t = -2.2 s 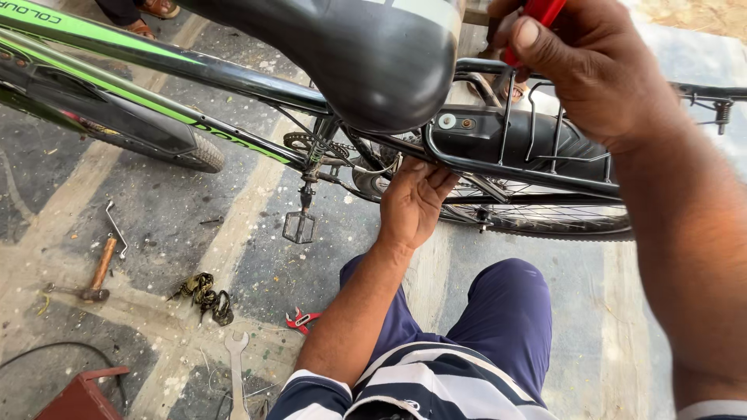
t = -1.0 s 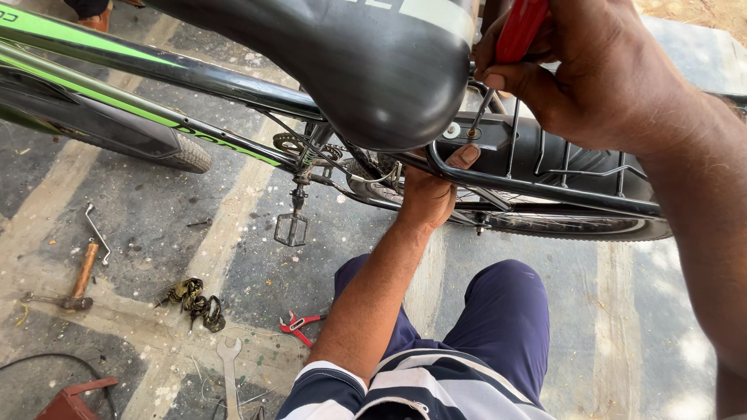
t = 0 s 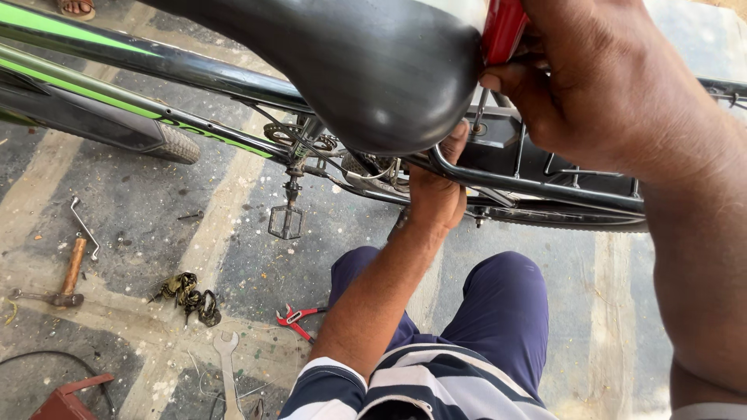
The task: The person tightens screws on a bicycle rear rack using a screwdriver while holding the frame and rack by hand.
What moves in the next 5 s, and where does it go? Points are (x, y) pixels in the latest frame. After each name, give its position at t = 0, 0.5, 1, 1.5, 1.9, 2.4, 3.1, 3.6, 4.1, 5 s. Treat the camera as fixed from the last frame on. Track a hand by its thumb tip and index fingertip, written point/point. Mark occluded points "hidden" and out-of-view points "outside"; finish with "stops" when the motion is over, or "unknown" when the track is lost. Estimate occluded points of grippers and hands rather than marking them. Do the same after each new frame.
red-handled screwdriver: (496, 55) (505, 59) (512, 59) (498, 69) (498, 88) (526, 75) (494, 104) (528, 72) (521, 73) (518, 54)
left hand: (461, 134)/(456, 130) (473, 142)/(461, 133) (475, 150)/(462, 141) (471, 147)/(459, 133) (468, 147)/(458, 133) (469, 149)/(460, 134) (467, 154)/(462, 141) (464, 144)/(451, 130) stops
right hand: (492, 75)/(485, 8) (506, 77)/outside (504, 75)/outside (491, 76)/(502, 27) (519, 17)/(504, 24) (566, 15)/(534, 48) (549, 15)/(520, 50) (566, 24)/(518, 77) (547, 11)/(498, 72) outside/(498, 45)

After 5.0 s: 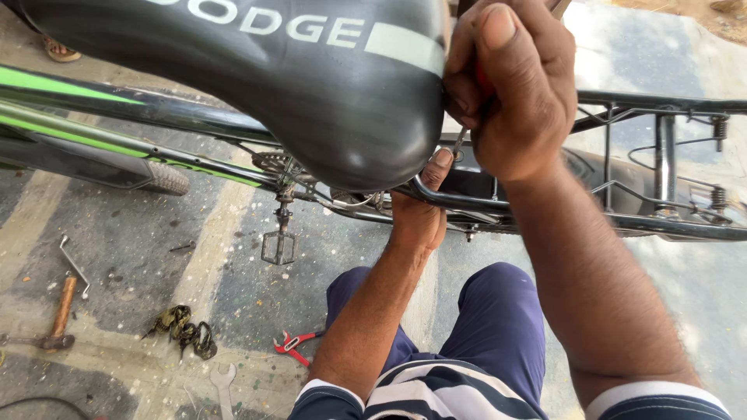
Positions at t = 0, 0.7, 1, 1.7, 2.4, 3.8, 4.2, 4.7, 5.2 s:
red-handled screwdriver: (482, 84) (499, 73) (493, 80) (504, 96) (495, 102) (510, 66) (510, 74) (509, 84) (500, 86)
left hand: (445, 161)/(431, 147) (451, 171)/(443, 156) (454, 173)/(453, 174) (455, 177)/(452, 172) (458, 174)/(452, 168) (466, 168)/(463, 175) (465, 169)/(463, 170) (445, 151)/(451, 148) (446, 151)/(444, 146)
right hand: (514, 18)/(465, 74) (581, 24)/(533, 47) (551, 5)/(532, 20) (560, 58)/(503, 61) (546, 65)/(487, 74) (534, 1)/(488, 44) (518, 16)/(484, 46) (524, 37)/(488, 75) (522, 27)/(478, 64)

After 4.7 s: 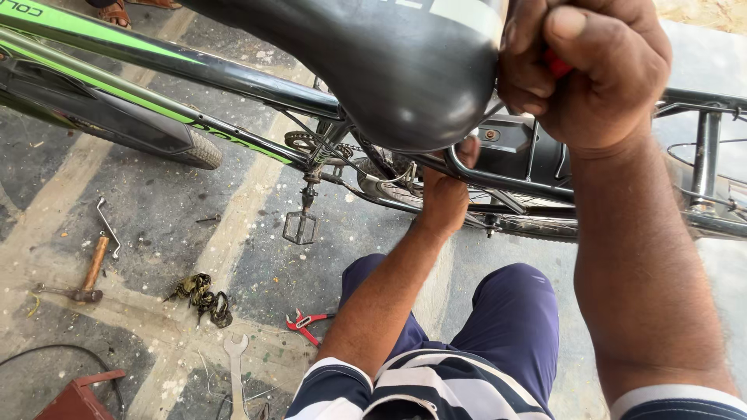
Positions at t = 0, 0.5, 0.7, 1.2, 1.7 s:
left hand: (471, 140)/(477, 138) (472, 140)/(470, 135) (474, 147)/(469, 129) (492, 159)/(482, 140) (493, 160)/(484, 140)
right hand: (575, 17)/(530, 58) (575, 6)/(522, 46) (573, 0)/(521, 45) outside/(558, 31) outside/(558, 47)

